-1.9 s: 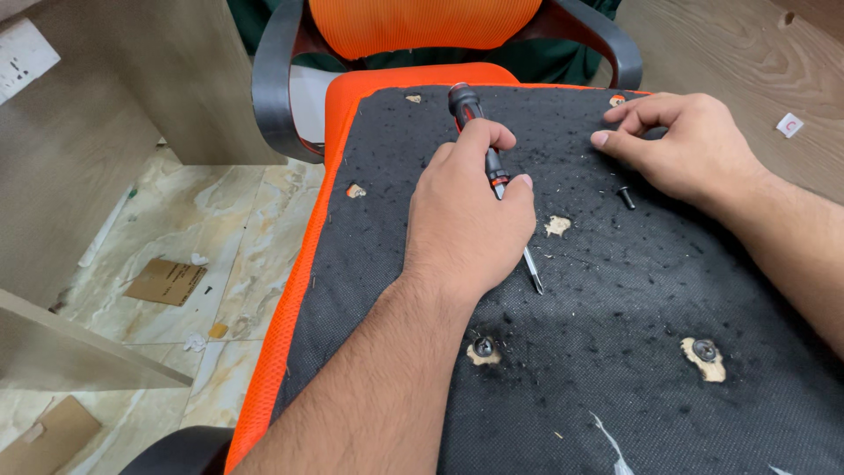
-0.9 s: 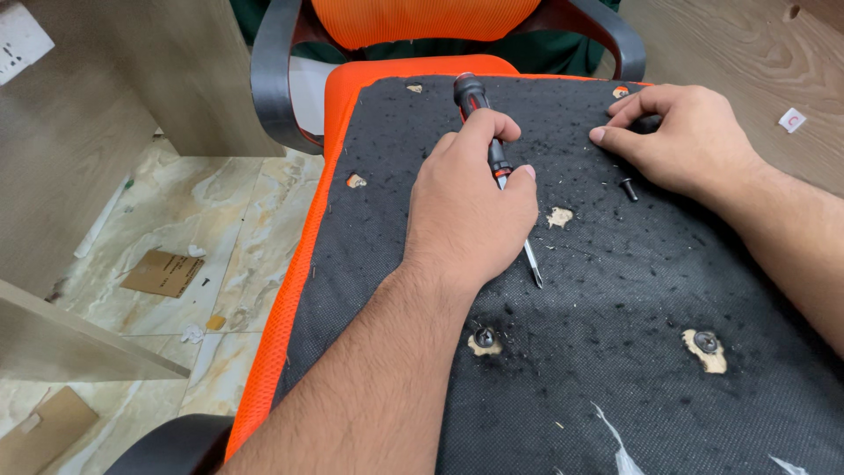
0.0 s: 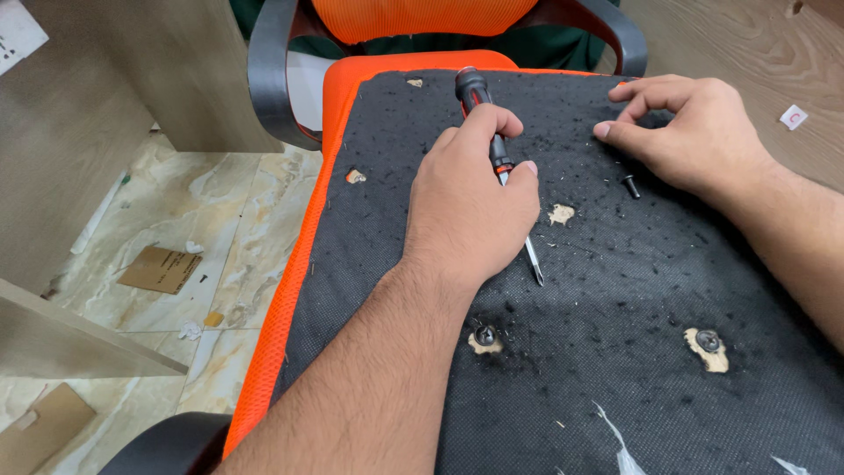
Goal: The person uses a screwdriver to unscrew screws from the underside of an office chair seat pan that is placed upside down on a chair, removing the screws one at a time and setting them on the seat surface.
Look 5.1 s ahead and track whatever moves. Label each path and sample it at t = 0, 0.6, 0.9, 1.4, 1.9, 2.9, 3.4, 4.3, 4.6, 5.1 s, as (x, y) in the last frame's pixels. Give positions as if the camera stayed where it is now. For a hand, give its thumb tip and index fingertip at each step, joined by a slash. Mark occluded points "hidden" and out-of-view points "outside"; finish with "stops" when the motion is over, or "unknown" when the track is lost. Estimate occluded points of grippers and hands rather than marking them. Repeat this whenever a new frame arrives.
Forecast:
right hand: (607, 134)/(625, 136) (602, 139)/(606, 132) (604, 135)/(622, 142) (605, 136)/(627, 139) (607, 133)/(628, 140) (608, 135)/(627, 140) (605, 137)/(630, 145) (612, 137)/(611, 129) (612, 137)/(619, 132) (608, 133)/(620, 135)

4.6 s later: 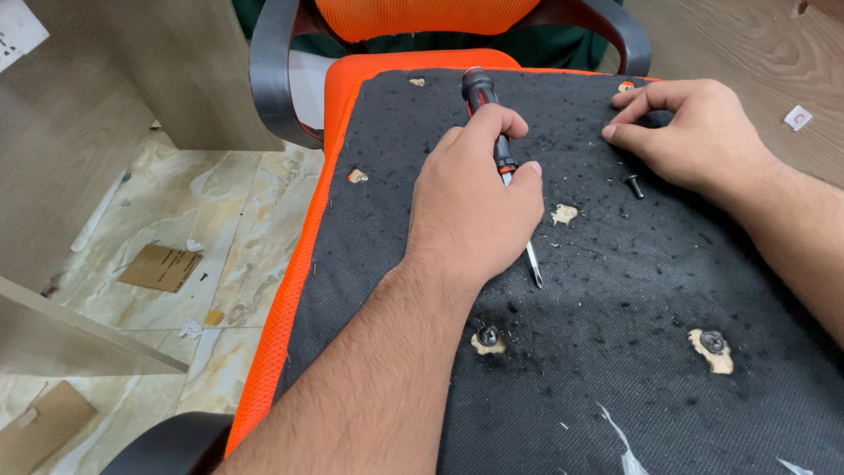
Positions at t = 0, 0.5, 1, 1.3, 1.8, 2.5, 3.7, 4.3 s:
black and red screwdriver: (506, 170) (504, 170) (502, 169) (500, 141) (575, 69) (668, 47) stops
left hand: (533, 172)/(519, 130) (532, 174)/(518, 132) (526, 172)/(509, 122) (509, 143)/(497, 83) (567, 164)/(532, 79) (568, 214)/(560, 170) stops
right hand: (615, 136)/(622, 131) (611, 132)/(624, 133) (611, 110)/(612, 108) (537, 183)/(523, 177) (575, 104)/(563, 111) (625, 90)/(629, 88) (620, 84)/(639, 82) (620, 90)/(619, 88)

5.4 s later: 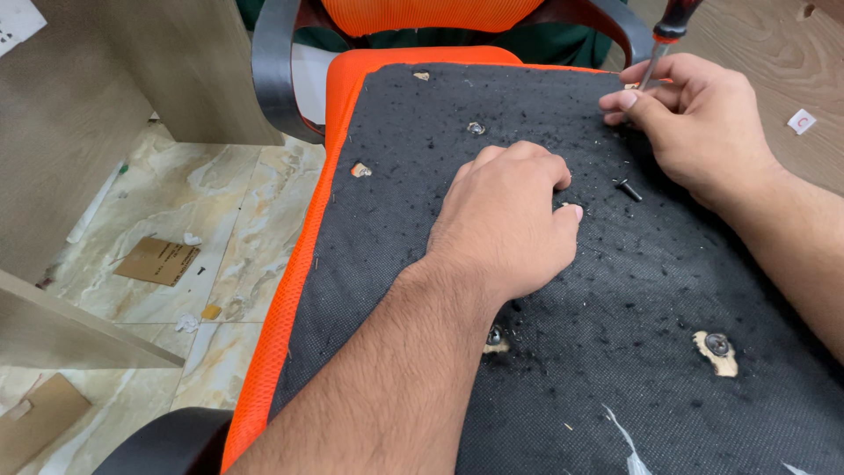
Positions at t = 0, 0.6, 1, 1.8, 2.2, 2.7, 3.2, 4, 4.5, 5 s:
black and red screwdriver: (663, 44) (667, 41) (658, 45) (659, 45) (659, 42) (671, 43) (701, 34) (526, 43) (501, 40) (490, 57)
left hand: (568, 209)/(561, 172) (569, 210)/(561, 173) (568, 211)/(561, 173) (567, 210)/(559, 171) (567, 210)/(560, 172) (565, 205)/(558, 176) (502, 163)/(478, 144) (515, 188)/(483, 151) (518, 188)/(485, 148) (517, 188)/(487, 144)
right hand: (631, 98)/(632, 85) (625, 92)/(630, 92) (616, 98)/(636, 98) (617, 99)/(628, 100) (617, 101)/(631, 103) (631, 98)/(630, 83) (637, 82)/(640, 66) (492, 89)/(493, 77) (484, 94)/(480, 82) (476, 101)/(481, 95)

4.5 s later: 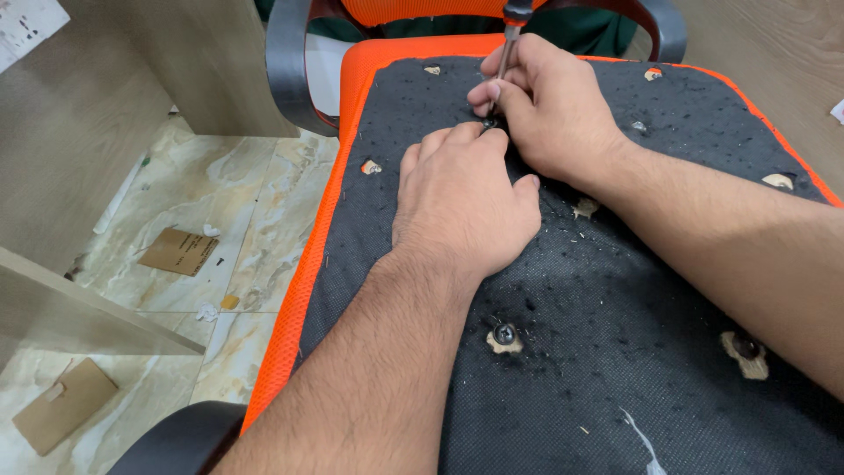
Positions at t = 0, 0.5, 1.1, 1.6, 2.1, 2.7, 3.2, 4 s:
black and red screwdriver: (513, 29) (502, 46) (512, 36) (556, 27) outside (663, 35) (661, 32) (649, 21)
left hand: (529, 182)/(495, 141) (529, 183)/(498, 137) (528, 183)/(495, 134) (506, 142)/(494, 129) (481, 132)/(476, 114) (485, 126)/(467, 96) (485, 120)/(466, 94) (489, 109)/(466, 96)
right hand: (495, 85)/(491, 73) (486, 92)/(492, 86) (488, 87)/(483, 71) (517, 76)/(511, 56) (615, 48)/(611, 35) (612, 86)/(604, 78) (612, 85)/(605, 78) (605, 78)/(600, 74)

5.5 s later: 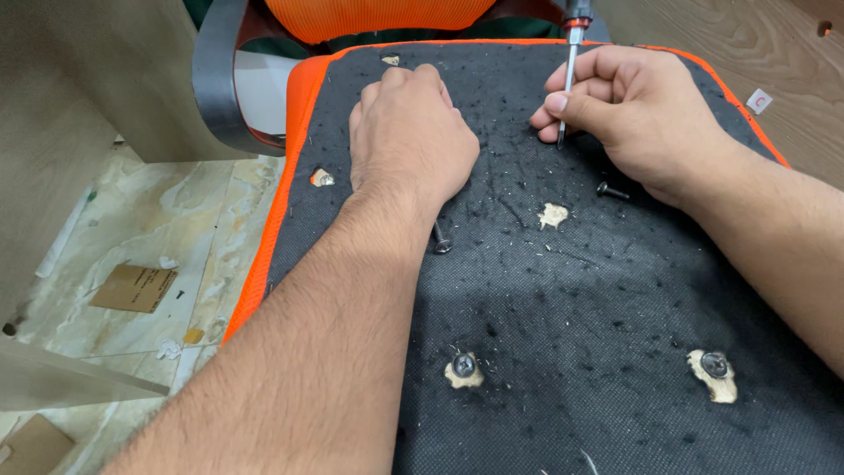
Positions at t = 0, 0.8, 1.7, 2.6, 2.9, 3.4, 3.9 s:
black and red screwdriver: (576, 33) (574, 34) (553, 35) (544, 41) (543, 42) (541, 47) (537, 49)

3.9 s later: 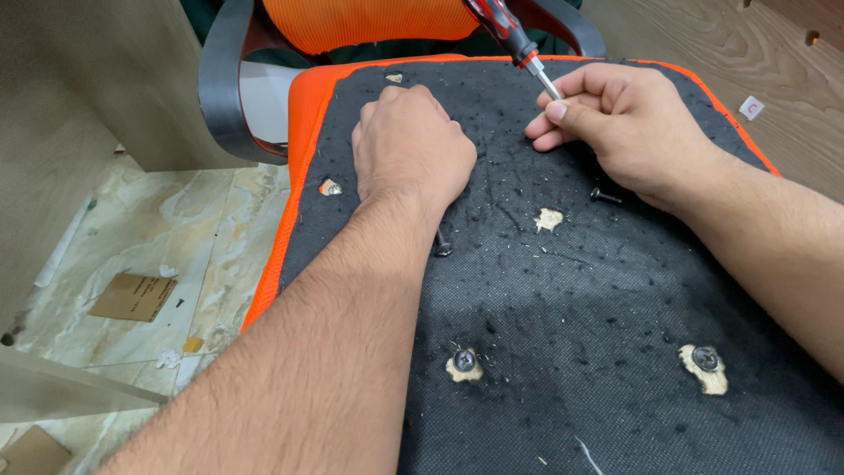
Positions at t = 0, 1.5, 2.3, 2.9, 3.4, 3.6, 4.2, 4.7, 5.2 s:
black and red screwdriver: (533, 63) (623, 21) (630, 37) (623, 41) (623, 42) (623, 42) (650, 36) (664, 40) (654, 37)
right hand: (553, 105)/(540, 105) (588, 74)/(592, 63) (578, 81)/(587, 70) (575, 85)/(583, 73) (573, 86)/(583, 73) (573, 86)/(583, 73) (595, 71)/(605, 55) (606, 75)/(615, 55) (603, 78)/(609, 64)

